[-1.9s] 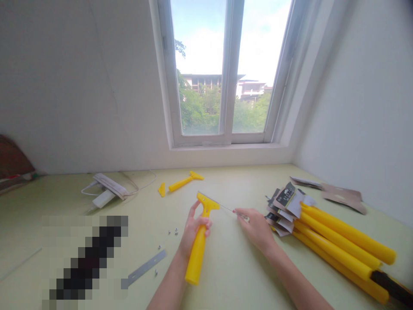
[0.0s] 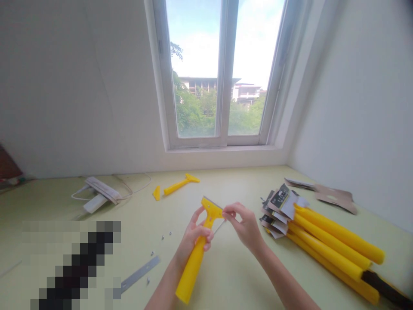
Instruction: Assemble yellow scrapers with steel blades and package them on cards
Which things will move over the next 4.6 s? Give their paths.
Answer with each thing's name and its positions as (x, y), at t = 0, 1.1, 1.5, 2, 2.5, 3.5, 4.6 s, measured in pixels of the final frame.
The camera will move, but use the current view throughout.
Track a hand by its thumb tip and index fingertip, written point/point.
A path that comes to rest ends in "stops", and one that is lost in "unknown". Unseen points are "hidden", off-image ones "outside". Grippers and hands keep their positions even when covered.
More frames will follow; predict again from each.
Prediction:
yellow scraper with steel blade: (199, 248) (199, 250) (199, 250) (200, 251) (200, 249) (199, 250) (187, 241)
small clear-handled screwdriver: (221, 225) (221, 225) (221, 225) (221, 225) (221, 225) (221, 225) (233, 205)
left hand: (210, 230)/(205, 206) (210, 232)/(206, 206) (210, 233)/(206, 206) (212, 235)/(208, 208) (212, 232)/(208, 206) (210, 230)/(204, 205) (194, 213)/(189, 200)
right hand: (226, 213)/(225, 215) (224, 214)/(224, 215) (224, 214)/(227, 206) (224, 215)/(224, 213) (225, 214)/(225, 211) (224, 211)/(220, 212) (240, 208)/(236, 207)

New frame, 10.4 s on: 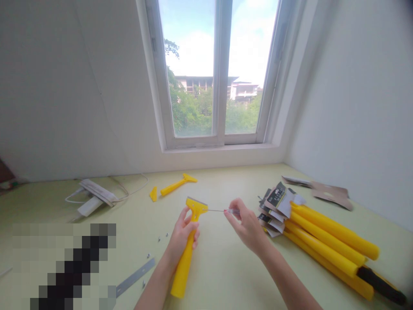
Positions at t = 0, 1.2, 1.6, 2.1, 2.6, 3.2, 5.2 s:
left hand: (198, 221)/(195, 207) (199, 221)/(194, 207) (199, 220)/(194, 207) (198, 220)/(191, 206) (190, 214)/(184, 204) (193, 216)/(188, 204) (186, 219)/(185, 224)
right hand: (228, 212)/(230, 212) (226, 215)/(227, 215) (228, 213)/(228, 214) (228, 212)/(225, 214) (232, 209)/(228, 208) (246, 202)/(242, 197) unknown

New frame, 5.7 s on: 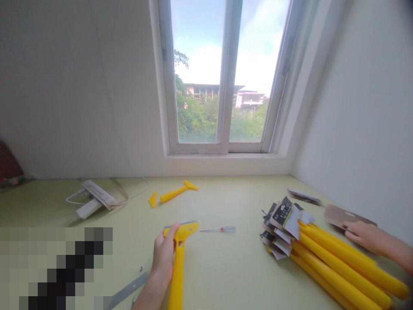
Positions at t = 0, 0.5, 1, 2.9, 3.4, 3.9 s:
yellow scraper with steel blade: (178, 267) (191, 267) (190, 255) (221, 243) (216, 255) (210, 255)
printed cardboard packaging card: hidden (309, 209) (218, 218) (216, 234) (208, 235) (200, 222)
left hand: (181, 225)/(178, 228) (190, 228)/(191, 226) (186, 226)/(187, 223) (196, 225)/(198, 219) (217, 244)/(216, 234) (198, 231)/(200, 222)

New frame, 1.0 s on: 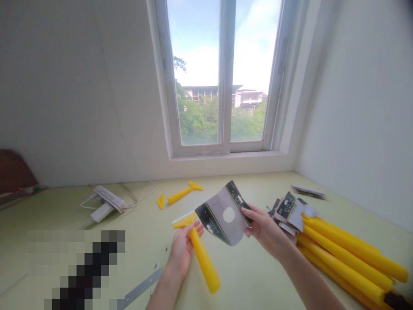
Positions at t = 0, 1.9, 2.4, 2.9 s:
yellow scraper with steel blade: (200, 251) (230, 238) (225, 249) (220, 249)
printed cardboard packaging card: (225, 214) (224, 229) (216, 230) (208, 219)
left hand: (195, 224)/(196, 221) (204, 222)/(206, 217) (226, 238)/(224, 230) (207, 227)/(208, 220)
right hand: (243, 210)/(237, 207) (227, 235)/(226, 237) (219, 244)/(215, 238) (216, 253)/(213, 229)

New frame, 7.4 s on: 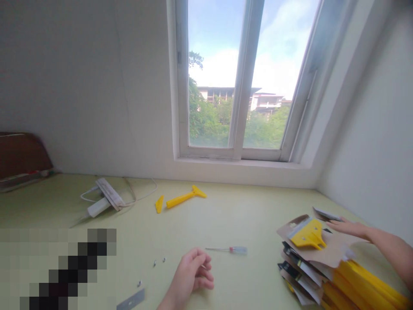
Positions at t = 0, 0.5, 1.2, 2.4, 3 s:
printed cardboard packaging card: (329, 216) (298, 234) (229, 275) (234, 269) (243, 270)
yellow scraper handle without blade: (185, 198) (185, 198) (185, 198) (188, 197) (249, 250)
left hand: (206, 254)/(208, 262) (206, 255)/(209, 261) (190, 222)/(194, 220) (179, 206)/(176, 204) (218, 276)/(235, 307)

